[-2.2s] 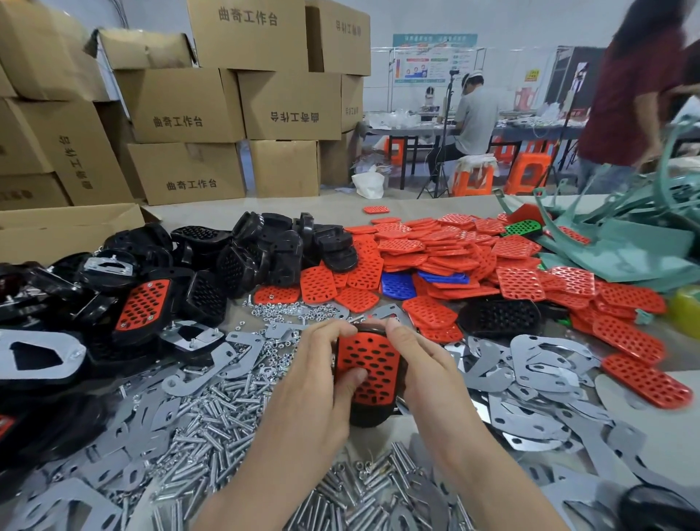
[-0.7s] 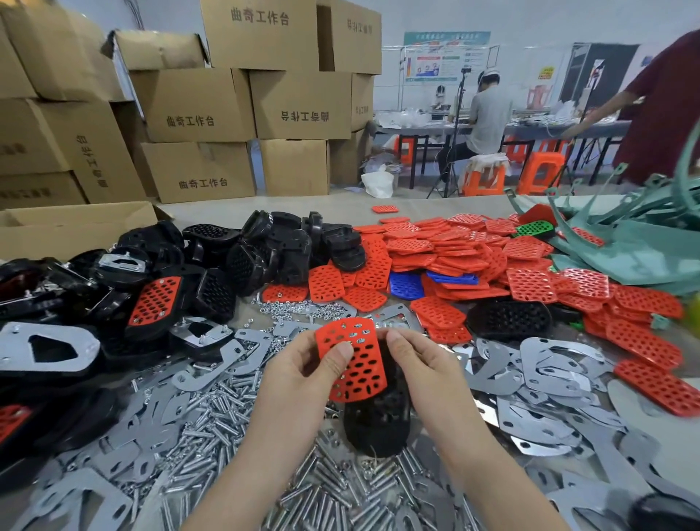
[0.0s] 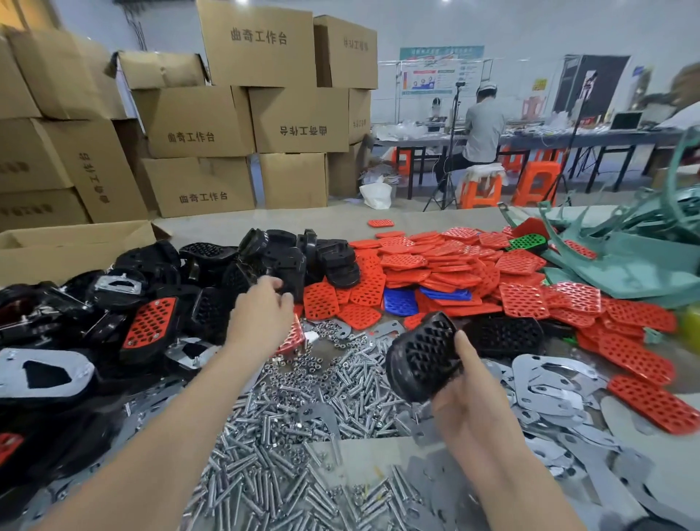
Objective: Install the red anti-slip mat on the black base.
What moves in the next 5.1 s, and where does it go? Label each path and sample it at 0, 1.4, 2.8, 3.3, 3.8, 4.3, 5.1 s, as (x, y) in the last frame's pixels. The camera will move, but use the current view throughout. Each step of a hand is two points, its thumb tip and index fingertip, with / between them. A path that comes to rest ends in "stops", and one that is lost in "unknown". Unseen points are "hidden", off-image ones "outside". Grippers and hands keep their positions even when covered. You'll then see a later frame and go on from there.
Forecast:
black plastic base: (423, 357) (374, 365) (363, 381) (355, 382) (352, 382) (354, 387) (337, 384)
red perforated anti-slip mat: (320, 300) (320, 357) (338, 361) (348, 366) (346, 364) (351, 366) (333, 369)
left hand: (285, 292)/(277, 286) (301, 359)/(319, 356) (321, 364)/(324, 361) (331, 368)/(333, 367) (338, 367)/(337, 346) (342, 371)/(342, 357) (336, 372)/(348, 359)
right hand: (452, 332)/(421, 331) (383, 366)/(374, 334) (383, 355)/(358, 336) (380, 354)/(355, 333) (364, 366)/(348, 338) (360, 376)/(348, 339) (352, 373)/(333, 371)

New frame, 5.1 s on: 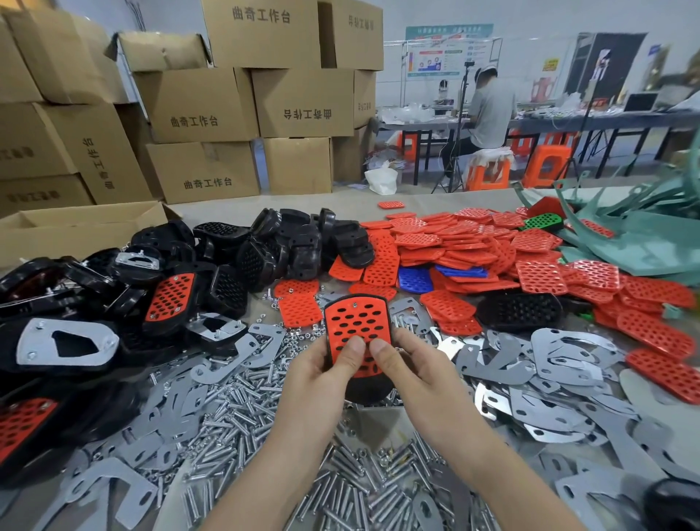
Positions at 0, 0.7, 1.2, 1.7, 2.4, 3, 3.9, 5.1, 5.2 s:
black plastic base: (362, 353) (359, 358) (375, 369) (383, 371) (385, 375) (384, 367) (381, 372) (387, 375) (387, 376)
red perforated anti-slip mat: (359, 336) (355, 344) (371, 353) (379, 356) (385, 360) (383, 353) (379, 360) (386, 361) (386, 362)
left hand: (362, 340)/(372, 328) (350, 330)/(366, 340) (350, 317)/(370, 330) (349, 327)/(360, 323) (349, 326)/(376, 325) (377, 336)/(391, 342) (368, 331)/(387, 340) (364, 332)/(376, 325) (362, 333)/(376, 325)
right hand: (377, 341)/(357, 340) (370, 339)/(354, 349) (380, 328)/(359, 334) (378, 326)/(358, 337) (383, 329)/(356, 344) (382, 322)/(367, 335) (382, 325)/(370, 320) (396, 324)/(380, 317) (393, 324)/(381, 316)

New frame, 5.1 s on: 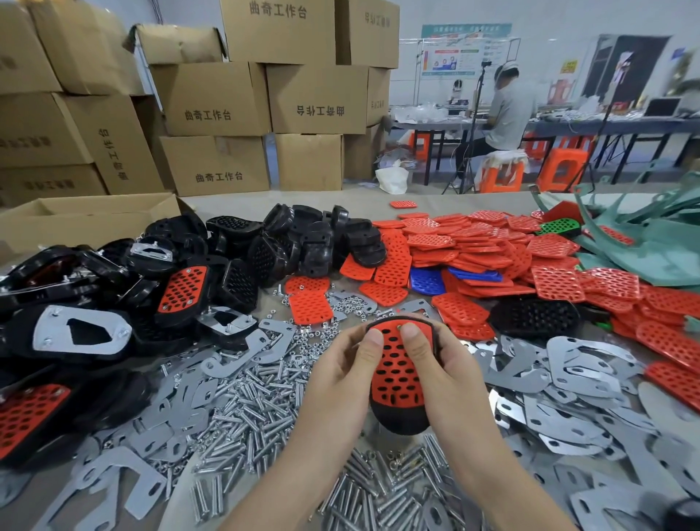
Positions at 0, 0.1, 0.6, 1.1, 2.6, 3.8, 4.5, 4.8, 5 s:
black plastic base: (400, 378) (400, 379) (400, 385) (398, 386) (401, 392) (382, 358) (391, 369) (395, 374) (402, 372)
red perforated anti-slip mat: (400, 363) (400, 365) (399, 369) (399, 373) (401, 379) (383, 342) (390, 353) (394, 360) (402, 357)
left hand: (379, 334)/(390, 326) (376, 334)/(390, 327) (375, 329)/(394, 337) (377, 330)/(394, 339) (390, 329)/(395, 343) (380, 333)/(392, 327) (381, 334)/(390, 326) (387, 337)/(399, 331) (392, 338)/(381, 308)
right hand: (412, 326)/(395, 319) (409, 327)/(396, 318) (407, 326)/(388, 329) (397, 326)/(378, 334) (405, 324)/(387, 333) (383, 353)/(370, 351) (399, 329)/(379, 325) (403, 327)/(384, 322) (410, 323)/(388, 321)

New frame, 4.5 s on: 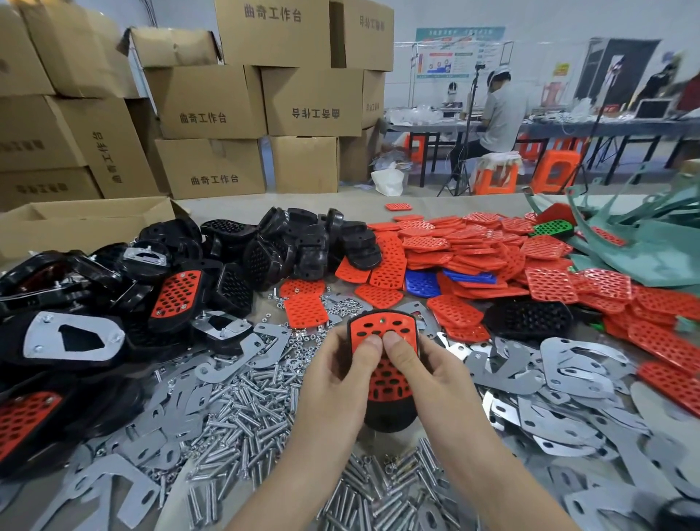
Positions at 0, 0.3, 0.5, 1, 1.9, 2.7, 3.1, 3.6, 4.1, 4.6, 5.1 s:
black plastic base: (386, 372) (390, 378) (397, 375) (400, 376) (395, 374) (400, 371) (397, 370) stops
red perforated anti-slip mat: (385, 357) (389, 364) (397, 360) (400, 360) (394, 359) (399, 369) (396, 374) stops
left hand: (376, 337)/(385, 329) (382, 340)/(394, 334) (387, 342)/(376, 311) (389, 346)/(384, 311) (379, 348)/(379, 325) (390, 370)/(393, 343) (400, 369)/(379, 344) (389, 360)/(371, 356) (382, 359)/(386, 332) (396, 350)/(395, 325) (376, 343)/(389, 333)
right hand: (393, 332)/(374, 329) (398, 331)/(378, 325) (405, 327)/(383, 324) (407, 325)/(385, 321) (394, 337)/(383, 326) (411, 336)/(396, 333) (404, 339)/(390, 331) (393, 342)/(379, 325) (392, 343)/(369, 329) (391, 344)/(375, 327) (383, 349)/(380, 339)

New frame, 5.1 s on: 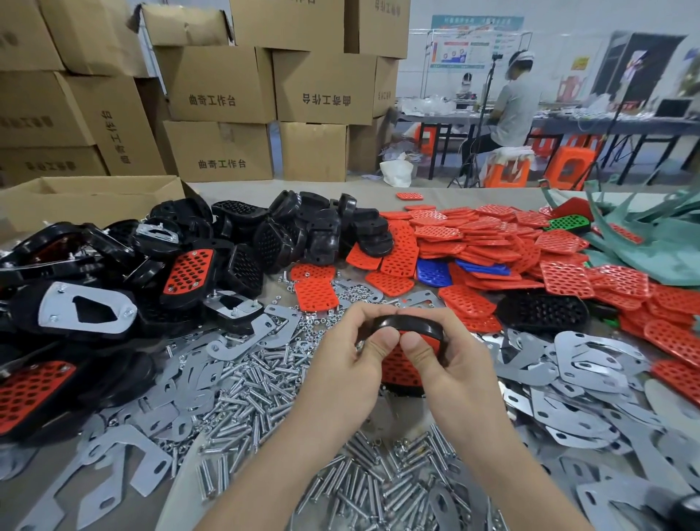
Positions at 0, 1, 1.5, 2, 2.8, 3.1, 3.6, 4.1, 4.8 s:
black plastic base: (407, 356) (404, 349) (408, 350) (417, 349) (408, 348) (407, 342) (414, 345) (412, 346) (406, 349)
red perforated anti-slip mat: (407, 358) (406, 347) (408, 347) (417, 341) (410, 346) (411, 350) (414, 349) (413, 345) (406, 347)
left hand: (390, 328)/(405, 317) (388, 319)/(399, 311) (380, 314)/(391, 292) (388, 327)/(404, 298) (381, 311)/(381, 331) (387, 325)/(393, 342) (399, 332)/(400, 327) (396, 321)/(397, 327) (392, 317)/(395, 286)
right hand: (397, 333)/(395, 323) (391, 331)/(393, 319) (406, 322)/(399, 306) (417, 319)/(418, 297) (391, 343)/(404, 304) (396, 348)/(411, 301) (401, 345)/(411, 300) (396, 336)/(403, 310) (390, 335)/(401, 309)

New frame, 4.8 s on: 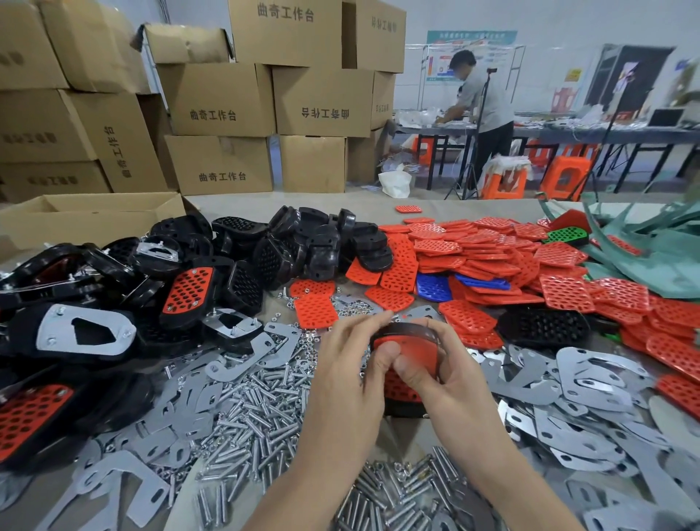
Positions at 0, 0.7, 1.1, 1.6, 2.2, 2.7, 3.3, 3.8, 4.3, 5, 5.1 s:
black plastic base: (407, 370) (406, 370) (404, 352) (375, 330) (429, 328) (408, 330) (390, 340) (383, 345) (383, 345) (388, 341) (385, 339)
red perforated anti-slip mat: (315, 311) (315, 311) (315, 311) (315, 311) (322, 308) (363, 312) (364, 327) (371, 333) (377, 334) (386, 325) (384, 322)
red perforated anti-slip mat: (407, 368) (408, 371) (402, 334) (334, 298) (310, 335) stops
left hand: (393, 338)/(395, 306) (386, 339)/(395, 312) (402, 353)/(396, 317) (335, 304)/(344, 304) (329, 304)/(293, 305) (344, 305)/(343, 302) (347, 312)/(349, 307) (355, 313)/(355, 305) (359, 317)/(354, 301) (384, 332)/(389, 327) (384, 332)/(390, 322)
right hand: (391, 355)/(401, 330) (390, 354)/(397, 326) (435, 322)/(403, 312) (404, 308)/(388, 298) (434, 331)/(425, 303) (407, 347)/(401, 299) (395, 364)/(377, 304) (385, 344)/(378, 301) (391, 342)/(378, 301) (398, 331)/(390, 293) (399, 327)/(383, 300)

